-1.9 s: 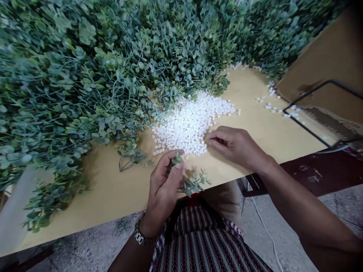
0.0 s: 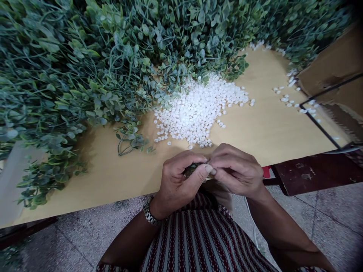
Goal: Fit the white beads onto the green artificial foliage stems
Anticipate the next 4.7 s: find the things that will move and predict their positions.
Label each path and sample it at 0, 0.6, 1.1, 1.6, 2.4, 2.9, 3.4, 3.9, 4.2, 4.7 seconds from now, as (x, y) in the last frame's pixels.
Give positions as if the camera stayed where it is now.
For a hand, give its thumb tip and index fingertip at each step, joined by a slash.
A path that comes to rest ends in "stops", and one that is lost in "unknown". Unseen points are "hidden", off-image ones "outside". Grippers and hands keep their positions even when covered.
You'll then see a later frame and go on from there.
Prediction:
green artificial foliage sprig: (197, 168) (201, 174) (204, 176) (205, 176) (194, 179) (196, 174) (202, 167) (194, 168) (192, 167) (184, 172)
small white bead: (214, 172) (211, 168) (211, 172) (209, 172) (201, 165) (193, 149) (190, 158) (187, 167) (183, 164) (183, 168)
left hand: (210, 168)/(213, 167) (203, 171)/(213, 170) (203, 173)/(212, 175) (203, 172)/(212, 176) (197, 168)/(198, 160) (192, 158)/(201, 147) (199, 172)/(202, 170) (195, 172)/(192, 172) (191, 167)/(191, 162) (192, 169)/(196, 169)
right hand: (211, 171)/(206, 171) (213, 168)/(210, 168) (212, 171)/(209, 172) (211, 171)/(210, 174) (217, 160)/(209, 152) (208, 176)/(205, 174) (210, 160)/(212, 164) (214, 163)/(216, 169) (213, 169)/(204, 167) (219, 168)/(210, 162)

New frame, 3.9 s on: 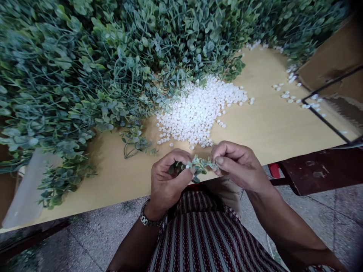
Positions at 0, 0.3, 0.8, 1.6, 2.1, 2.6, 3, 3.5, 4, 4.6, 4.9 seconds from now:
green artificial foliage sprig: (195, 167) (193, 166) (185, 171) (192, 166) (193, 174) (193, 175) (194, 176) (196, 176) (202, 174) stops
small white bead: (188, 166) (185, 164) (184, 167) (194, 163) (198, 168) (198, 170) stops
small white bead: hidden hidden hidden (217, 165) (214, 170) (214, 169) (213, 170) stops
left hand: (196, 170)/(192, 170) (192, 166)/(192, 162) (193, 168)/(196, 168) (204, 165)/(206, 165) (205, 171)/(208, 169) stops
right hand: (215, 161)/(216, 167) (214, 167)/(204, 166) (219, 166)/(209, 160) (218, 163)/(219, 165) (215, 169)/(214, 171) (215, 168)/(214, 170) (214, 168)/(213, 170) stops

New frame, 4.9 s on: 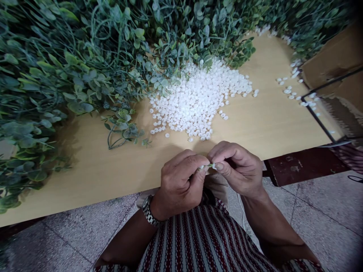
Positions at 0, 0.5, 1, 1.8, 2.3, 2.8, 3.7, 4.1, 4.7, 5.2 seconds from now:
green artificial foliage sprig: (204, 168) (205, 169) (187, 167) (200, 177) (193, 172) (194, 171) (196, 179) stops
small white bead: (201, 167) (201, 168) (185, 159) hidden hidden hidden hidden hidden hidden hidden
small white bead: (214, 166) (213, 168) (200, 163) hidden hidden hidden hidden hidden hidden hidden
small white bead: hidden hidden hidden hidden hidden (221, 152) (217, 172) (217, 173) (214, 178) (214, 178)
left hand: (205, 169)/(213, 167) (205, 168)/(213, 168) (200, 165)/(204, 164) (207, 176)/(215, 169) (195, 161)/(197, 162) (203, 162)/(205, 163) (205, 172)/(216, 179) (205, 173)/(214, 182) (203, 175)/(210, 187) (202, 174)/(210, 186)
right hand: (214, 164)/(214, 168) (213, 166)/(213, 170) (218, 157)/(218, 143) (209, 171)/(209, 175) (216, 132)/(213, 133) (221, 151)/(223, 153) (219, 172)/(218, 173) (218, 173)/(216, 174) (216, 178)/(215, 179) (215, 178)/(215, 179)

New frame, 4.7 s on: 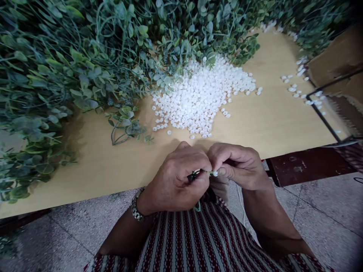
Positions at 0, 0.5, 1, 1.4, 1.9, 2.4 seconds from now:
green artificial foliage sprig: (195, 176) (195, 175) (195, 175) (196, 176) (195, 176) (210, 173)
small white bead: (215, 174) (215, 174) (216, 173) (218, 175) (215, 175) (239, 167)
left hand: (204, 171)/(210, 183) (203, 170)/(210, 182) (205, 171)/(211, 183) (205, 172)/(213, 183) (204, 171)/(211, 183) (223, 167)/(233, 177)
right hand: (217, 174)/(215, 175) (216, 174)/(215, 175) (217, 174)/(217, 175) (220, 175)/(218, 176) (215, 176)/(215, 177) (238, 168)/(238, 166)

